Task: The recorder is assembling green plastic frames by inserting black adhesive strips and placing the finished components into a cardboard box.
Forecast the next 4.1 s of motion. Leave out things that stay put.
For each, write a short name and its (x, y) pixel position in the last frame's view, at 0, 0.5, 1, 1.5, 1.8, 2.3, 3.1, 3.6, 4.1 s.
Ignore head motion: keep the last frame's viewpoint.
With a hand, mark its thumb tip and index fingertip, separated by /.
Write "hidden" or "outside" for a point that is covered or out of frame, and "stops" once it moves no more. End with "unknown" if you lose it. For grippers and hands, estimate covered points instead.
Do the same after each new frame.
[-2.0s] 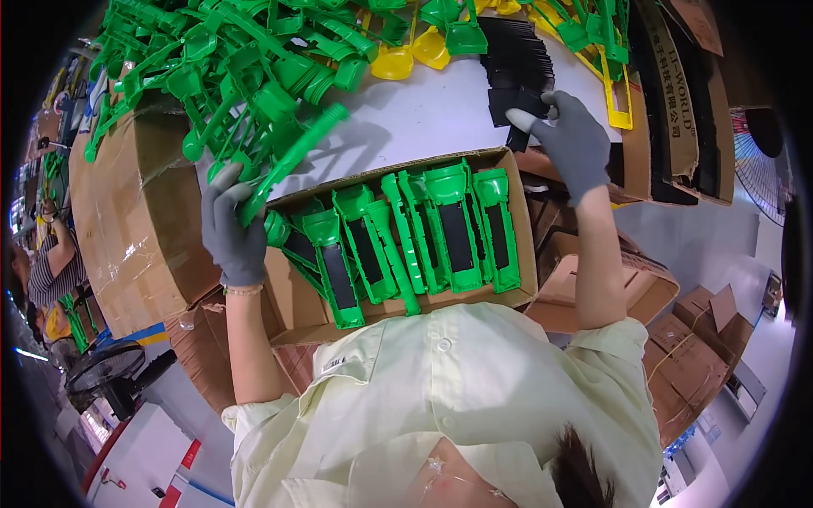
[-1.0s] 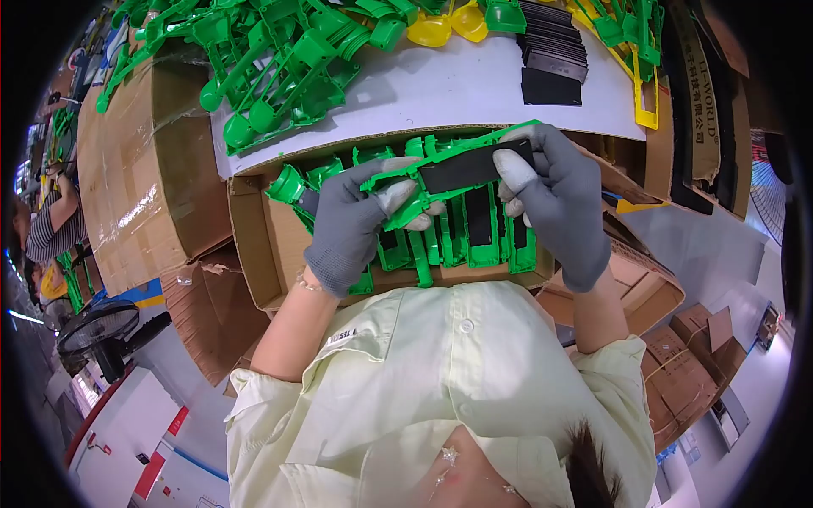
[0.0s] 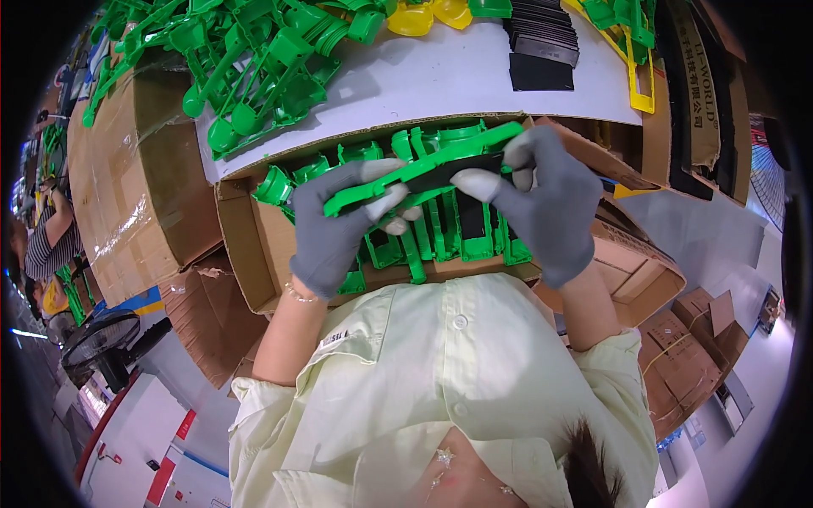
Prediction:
green plastic frame: (426, 175) (392, 238) (269, 251) (292, 225) (320, 226) (300, 183) stops
black strip: (451, 173) (346, 215) (276, 249) (304, 228) (324, 242) (321, 229) stops
green frame with black insert: (352, 272) (352, 272) (328, 218) (326, 215) (344, 233) (347, 254) stops
green plastic frame: hidden hidden hidden hidden hidden (254, 102) (377, 139) (420, 162) (420, 172)
black strip: (541, 74) (541, 74) (541, 74) (541, 74) (541, 74) (541, 75) (510, 115) (449, 155) (443, 168)
left hand: (398, 190)/(399, 164) (356, 240)/(361, 216) (247, 230)/(244, 217) (281, 200)/(246, 187) (334, 206)/(312, 186) (259, 120)/(236, 88) (318, 157)/(330, 134) (375, 178)/(388, 147) (389, 185)/(394, 159)
right hand: (483, 169)/(508, 144) (446, 233)/(453, 220) (361, 245)/(340, 220) (366, 240)/(355, 215) (371, 262)/(364, 235) (574, 90)/(569, 71) (561, 101)/(554, 82) (482, 149)/(479, 128) (502, 141)/(519, 115)

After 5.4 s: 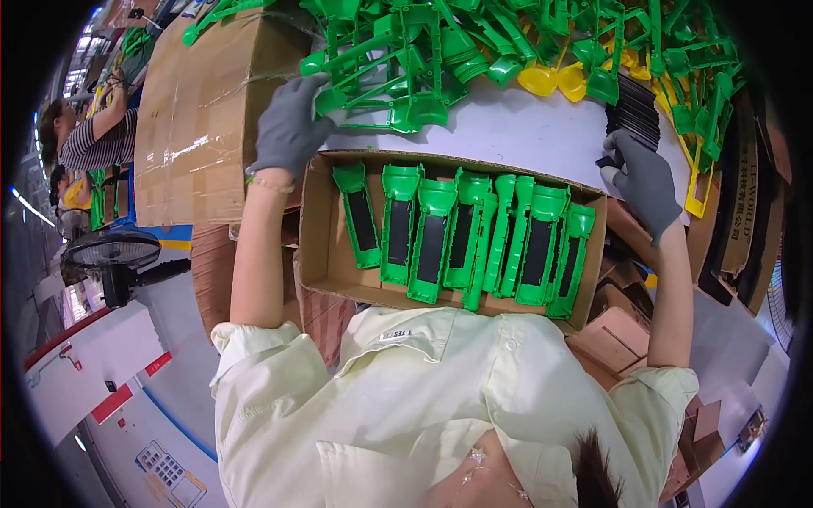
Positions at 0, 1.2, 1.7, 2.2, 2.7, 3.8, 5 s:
green plastic frame: (375, 95) (511, 209) (506, 215) (471, 254) (473, 244) (359, 212) (368, 195)
black strip: (617, 154) (539, 213) (532, 215) (508, 229) (484, 242) (361, 220) hidden
green plastic frame: hidden (376, 117) (376, 117) (376, 117) (376, 117) (376, 117) (394, 123)
black strip: hidden hidden hidden hidden hidden (635, 149) (623, 186)
left hand: (340, 112)/(327, 81) (472, 214)/(489, 188) (485, 218)/(493, 195) (449, 249)/(457, 230) (434, 238)/(447, 225) (345, 184)/(342, 158) (358, 164)/(357, 116)
right hand: (610, 169)/(613, 150) (562, 214)/(560, 202) (566, 214)/(589, 191) (516, 258)/(522, 246) (525, 247)/(523, 206) (574, 220)/(580, 181) (617, 182)/(623, 169)

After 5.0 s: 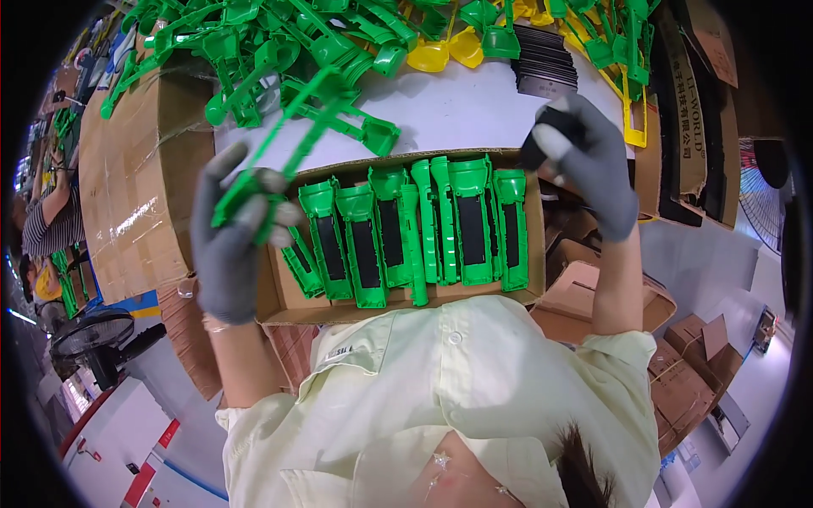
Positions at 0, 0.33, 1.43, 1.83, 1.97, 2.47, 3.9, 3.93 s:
green plastic frame: (282, 146) (420, 179) (413, 180) (432, 189) (429, 189) (427, 224) (331, 261) (331, 261)
black strip: (546, 137) (467, 197) (473, 176) (458, 187) (453, 186) (434, 224) hidden hidden
green plastic frame: (346, 122) (346, 122) (346, 122) (346, 122) (346, 122) (346, 122) (329, 108) (327, 108)
left hand: (257, 197)/(248, 150) (433, 227)/(430, 181) (374, 197)/(380, 167) (393, 198)/(403, 175) (392, 196)/(402, 171) (402, 227)/(406, 205) (353, 128)/(329, 138) (355, 124)/(330, 134)
right hand: (540, 135)/(544, 120) (505, 177)/(501, 150) (520, 168)/(505, 156) (494, 180)/(484, 173) (491, 179)/(485, 175) (475, 219)/(480, 205) (567, 105)/(574, 84) (566, 104)/(575, 84)

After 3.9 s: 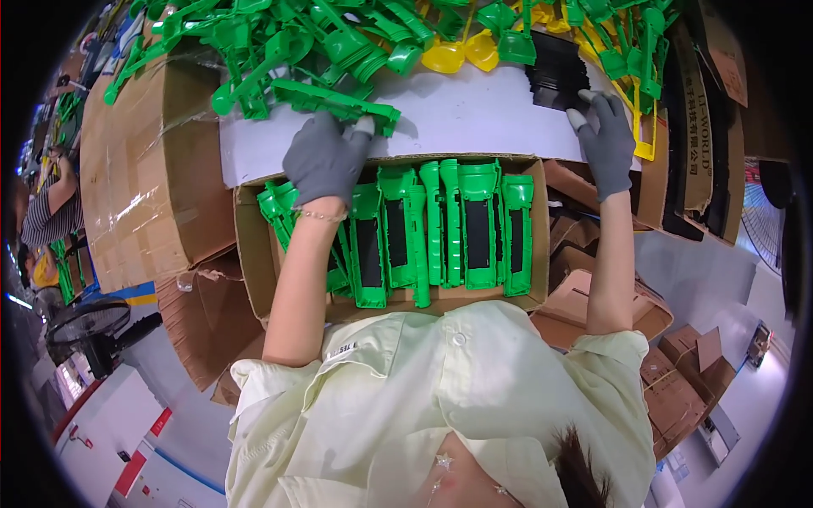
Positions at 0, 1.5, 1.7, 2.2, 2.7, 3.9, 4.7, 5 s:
green plastic frame: (337, 105) (427, 184) (433, 189) (433, 246) (384, 245) (401, 238) stops
black strip: (561, 98) (451, 182) (452, 190) (416, 223) (385, 253) (402, 242) stops
green plastic frame: hidden hidden hidden hidden hidden (307, 212) (361, 240) (398, 237)
green plastic frame: hidden hidden hidden hidden hidden (339, 130) (408, 156) (395, 134)
left hand: (363, 123)/(338, 131) (388, 197)/(394, 172) (403, 200)/(408, 176) (407, 247)/(413, 227) (362, 208)/(362, 178) (293, 166)/(294, 85) (359, 227)/(355, 132) (382, 240)/(376, 138)
right hand: (574, 113)/(583, 93) (482, 171)/(475, 167) (479, 185)/(479, 180) (474, 240)/(489, 228) (501, 233)/(504, 189) (371, 166)/(368, 96) (452, 155)/(442, 128) (453, 136)/(443, 123)

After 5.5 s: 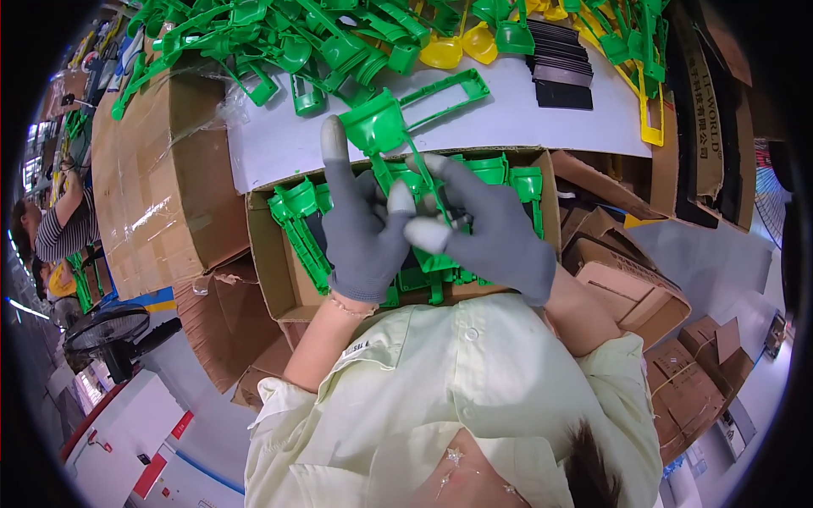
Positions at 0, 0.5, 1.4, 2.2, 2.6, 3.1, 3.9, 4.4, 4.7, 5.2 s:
green plastic frame: (406, 178) (436, 208) (431, 175) (400, 177) (410, 170) (382, 163) (365, 180) (353, 213) (410, 187) (433, 176)
black strip: (564, 95) (559, 111) (547, 146) (593, 225) (593, 206) (529, 191) hidden hidden hidden hidden
black strip: hidden hidden (563, 98) (563, 98) (563, 98) (563, 98) (563, 98) (563, 98) (562, 104) (550, 113)
left hand: (396, 192)/(325, 130) (386, 209)/(398, 185) (385, 191)/(395, 167) (363, 192)/(375, 171) (367, 186)/(379, 167) (344, 186)/(355, 164) (324, 207)/(332, 182) (311, 233)/(319, 209) (361, 201)/(372, 178) (389, 193)/(398, 169)
right hand: (430, 217)/(433, 157) (550, 131)/(538, 104) (556, 131)/(552, 121) (616, 236)/(615, 228) (606, 226)/(606, 209) (543, 189)/(541, 185) (583, 180)/(572, 163) (583, 95)/(582, 76) (575, 126)/(585, 102) (574, 121)/(578, 117)

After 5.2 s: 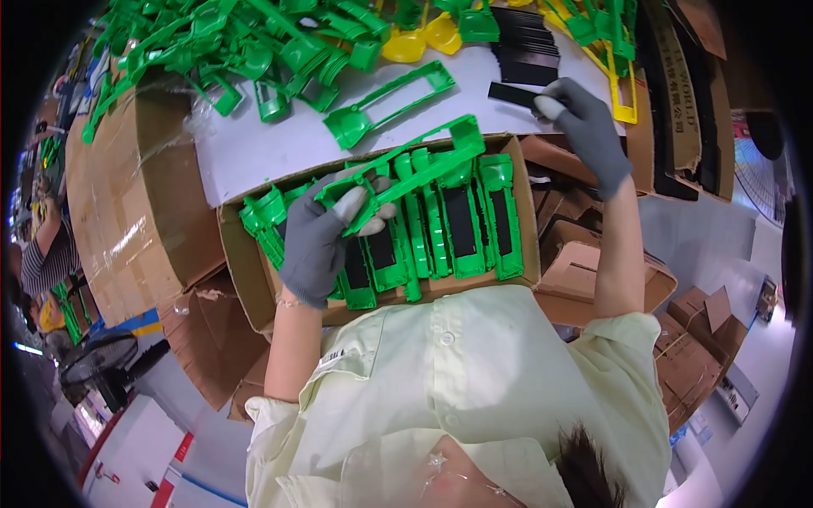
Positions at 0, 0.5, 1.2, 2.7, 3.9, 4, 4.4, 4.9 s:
green plastic frame: (400, 171) (423, 194) (414, 241) (252, 254) (252, 254) (252, 254) (252, 254) hidden
green plastic frame: (389, 103) (389, 103) (389, 103) (387, 128) (423, 220) (426, 231) (382, 261) (281, 274)
black strip: (517, 97) (446, 190) hidden (259, 262) (259, 262) (259, 262) (259, 262) hidden
black strip: hidden (525, 74) (525, 74) (543, 127) (439, 219) (435, 230) (357, 253) (287, 276)
left hand: (356, 193)/(364, 168) (387, 201)/(394, 179) (386, 249)/(388, 226) (344, 146)/(348, 126) (399, 230)/(401, 212) (403, 241)/(404, 223) (364, 266)/(361, 251) (247, 254)/(237, 234)
right hand: (543, 103)/(547, 98) (470, 182)/(474, 164) (453, 233)/(457, 215) (540, 91)/(534, 81) (475, 206)/(478, 172) (469, 227)/(467, 201) (432, 243)/(442, 229) (463, 203)/(463, 153)

